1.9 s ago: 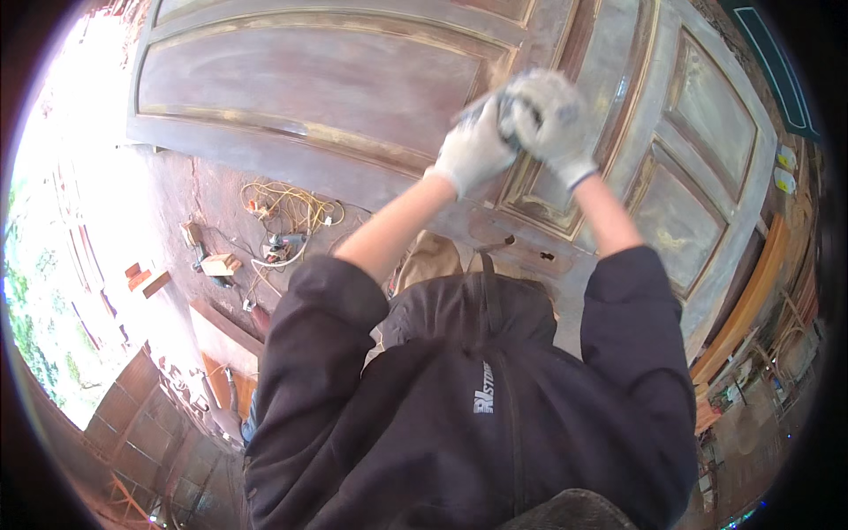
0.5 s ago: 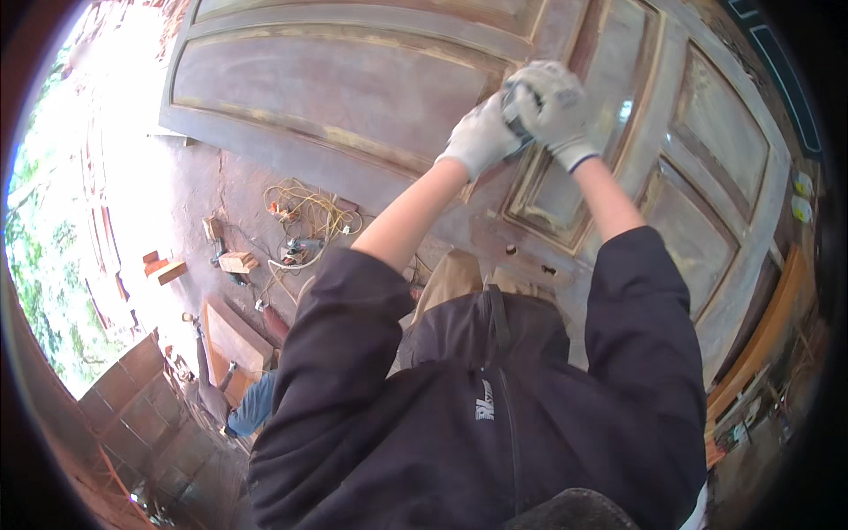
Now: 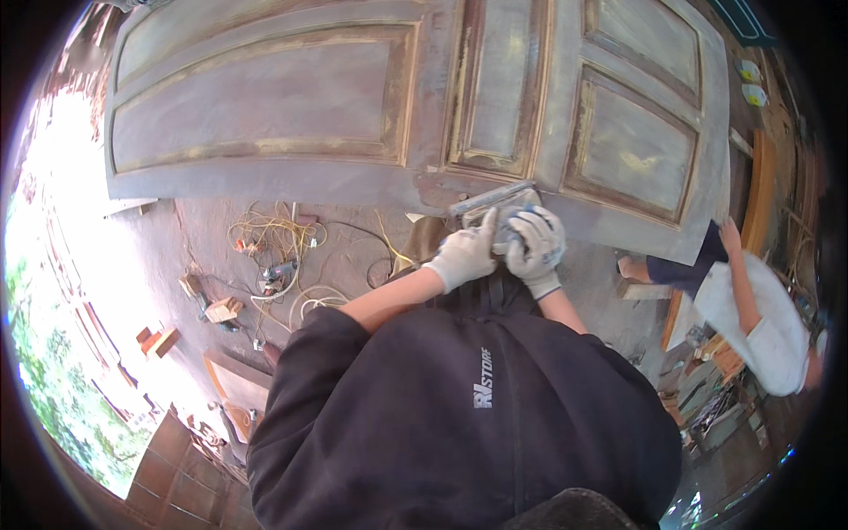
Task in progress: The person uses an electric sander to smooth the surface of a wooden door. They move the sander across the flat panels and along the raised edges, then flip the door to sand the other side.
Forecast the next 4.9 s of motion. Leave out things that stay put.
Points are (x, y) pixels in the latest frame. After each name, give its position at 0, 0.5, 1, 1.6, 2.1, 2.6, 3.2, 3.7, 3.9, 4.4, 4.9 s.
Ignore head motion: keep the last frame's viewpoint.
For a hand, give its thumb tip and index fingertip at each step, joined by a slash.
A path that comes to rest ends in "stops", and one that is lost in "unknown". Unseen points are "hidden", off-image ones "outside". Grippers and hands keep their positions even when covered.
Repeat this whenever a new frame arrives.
blue and grey electric sander: (504, 220) (580, 67) (568, 27) (566, 208) (357, 199) (534, 237) (412, 196) (425, 210) (527, 218) (572, 223) (306, 209)
left hand: (492, 258)/(486, 206) (578, 94)/(560, 60) (581, 30)/(570, 15) (549, 226)/(558, 188) (354, 214)/(352, 178) (521, 238)/(527, 211) (412, 194)/(418, 169) (415, 208)/(414, 180) (513, 218)/(521, 196) (562, 225)/(567, 210) (314, 207)/(314, 181)
right hand: (513, 235)/(513, 220) (599, 61)/(591, 51) outside (583, 214)/(588, 203) (345, 217)/(359, 188) (523, 258)/(544, 217) (412, 219)/(430, 185) (435, 236)/(440, 195) (527, 244)/(539, 200) (571, 244)/(593, 210) (307, 227)/(301, 187)

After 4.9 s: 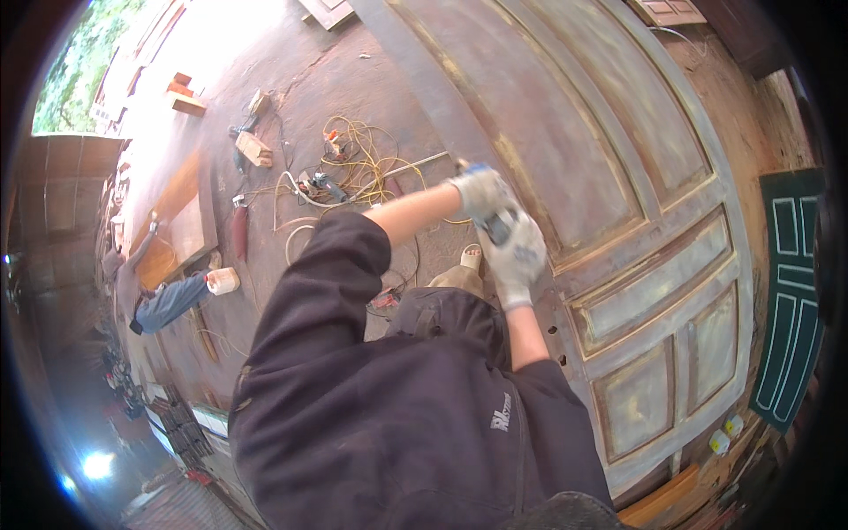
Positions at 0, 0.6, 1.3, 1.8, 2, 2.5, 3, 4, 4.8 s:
blue and grey electric sander: (496, 220) (538, 295) (533, 263) (460, 146) (506, 208) (612, 289) (700, 209) (644, 249) (685, 229)
left hand: (493, 223)/(513, 211) (521, 300)/(545, 275) (510, 265)/(534, 249) (438, 156)/(449, 130) (486, 213)/(509, 192) (592, 322)/(598, 284) (705, 234)/(693, 201) (623, 293)/(630, 252) (684, 241)/(686, 225)
right hand: (488, 232)/(524, 212) (523, 311)/(556, 290) (515, 277)/(545, 260) (447, 155)/(469, 133) (490, 223)/(518, 195) (616, 288)/(631, 288) (713, 197)/(717, 204) (650, 247)/(655, 249) (698, 220)/(705, 223)

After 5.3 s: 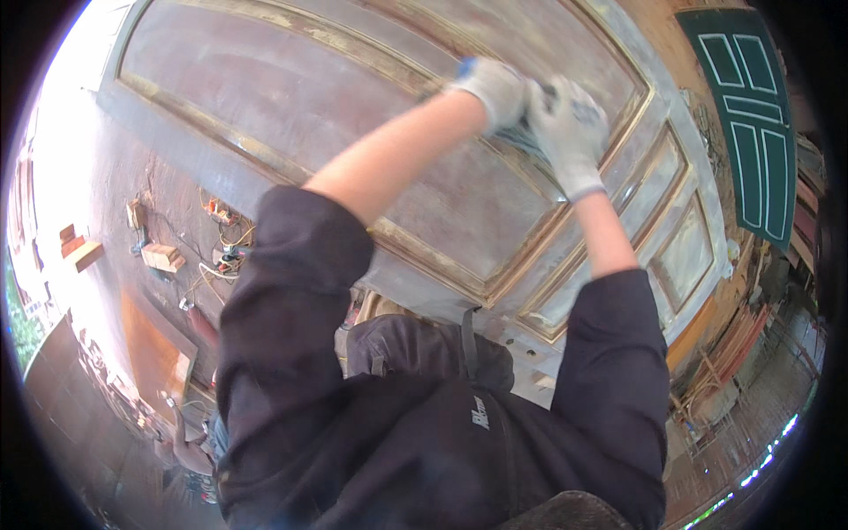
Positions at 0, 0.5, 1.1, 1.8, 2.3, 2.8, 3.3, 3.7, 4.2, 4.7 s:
blue and grey electric sander: (522, 119) (364, 27) (600, 176) (472, 82) (311, 0) (510, 109) (559, 250) (504, 317) (558, 259) (444, 319)
left hand: (506, 103)/(501, 95) (343, 7)/outside (587, 158)/(581, 145) (470, 72)/(474, 52) outside (506, 99)/(506, 86) (539, 245)/(558, 234) (466, 314)/(486, 290) (541, 257)/(556, 235) (404, 324)/(422, 300)
right hand: (531, 87)/(546, 88) (352, 6)/outside (614, 181)/(626, 167) (483, 68)/(499, 58) outside (522, 111)/(539, 111) (567, 265)/(579, 262) (499, 340)/(519, 329) (572, 270)/(584, 270) (424, 348)/(442, 340)

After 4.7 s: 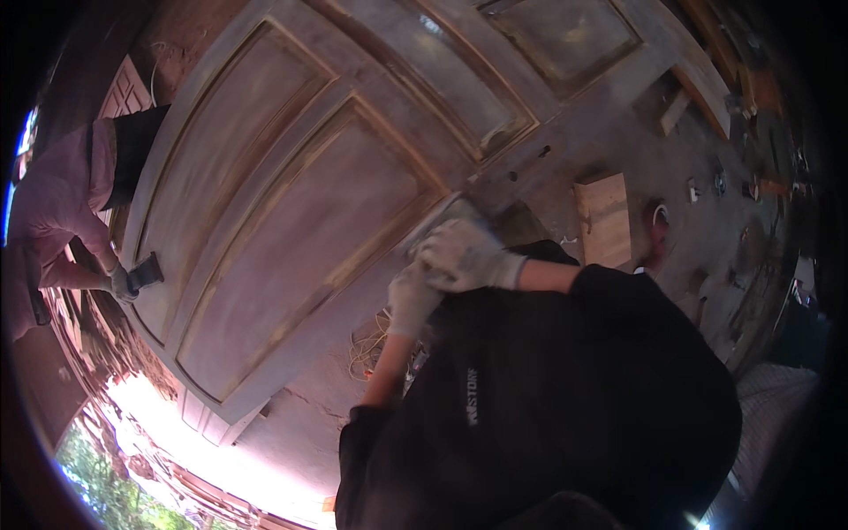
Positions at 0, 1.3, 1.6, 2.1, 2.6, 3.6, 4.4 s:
blue and grey electric sander: (435, 245) (579, 115) (505, 176) (574, 121) (642, 85) (585, 134) (581, 123)
left hand: (441, 280)/(425, 254) (575, 125)/(568, 104) (477, 219)/(470, 201) (568, 144)/(555, 132) (634, 92)/(625, 78) (577, 144)/(563, 118) (576, 133)/(563, 113)
right hand: (431, 281)/(431, 260) (582, 106)/(586, 100) (501, 194)/(501, 179) (593, 132)/(587, 113) (645, 83)/(641, 69) (605, 147)/(594, 108) (595, 136)/(573, 101)

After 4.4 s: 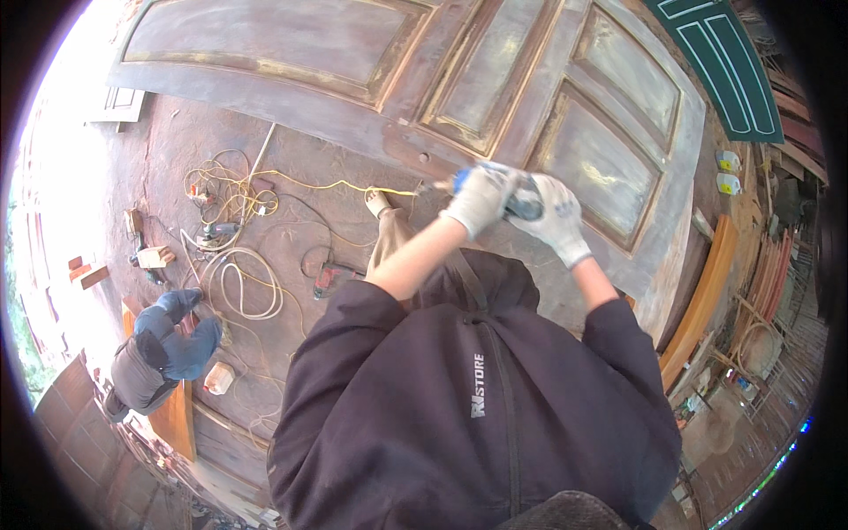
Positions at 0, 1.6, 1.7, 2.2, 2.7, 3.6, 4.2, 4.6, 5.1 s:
blue and grey electric sander: (517, 199) (406, 127) (349, 117) (245, 106) (302, 130) (200, 86) (154, 82) (130, 90) (206, 72)
left hand: (504, 199)/(514, 178) (447, 144)/(402, 129) (381, 117)/(345, 119) (286, 76)/(277, 77) (297, 107)/(299, 103) (216, 61)/(201, 57) (154, 64)/(143, 65) (127, 66)/(121, 75) (221, 49)/(207, 38)
right hand: (514, 218)/(532, 178) (405, 103)/(405, 65) (340, 93)/(342, 54) (221, 103)/(215, 74) (309, 138)/(310, 105) (190, 81)/(198, 67) (157, 81)/(163, 70) (126, 78)/(129, 76) (196, 60)/(203, 50)

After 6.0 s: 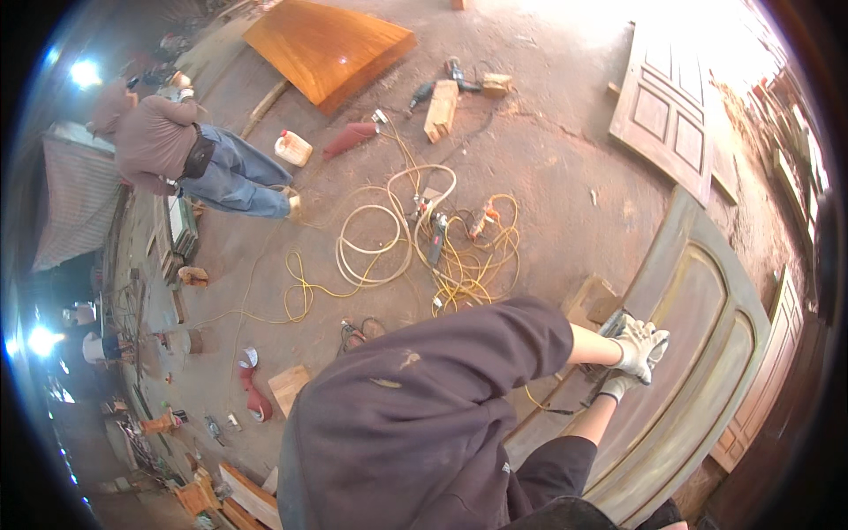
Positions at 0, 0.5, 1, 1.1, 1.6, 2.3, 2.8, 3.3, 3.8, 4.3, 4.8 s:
blue and grey electric sander: (625, 342) (556, 421) (536, 462) (555, 446) (665, 282) (636, 345) (567, 438) (656, 297) (687, 259) (600, 401) (661, 324)
left hand: (639, 383)/(656, 337) (566, 457)/(592, 419) (554, 459)/(589, 430) (554, 461)/(591, 435) (687, 313)/(695, 277) (646, 379)/(664, 332) (546, 476)/(585, 458) (665, 328)/(679, 305) (691, 285)/(701, 259) (574, 443)/(605, 430) (657, 342)/(675, 322)
right hand: (622, 355)/(632, 346) (572, 433)/(585, 426) (584, 433)/(596, 429) (594, 417)/(606, 412) (672, 293)/(677, 289) (638, 370)/(646, 365) (597, 420)/(607, 416) (655, 331)/(662, 329) (693, 267)/(699, 265) (591, 402)/(604, 401) (659, 318)/(670, 317)

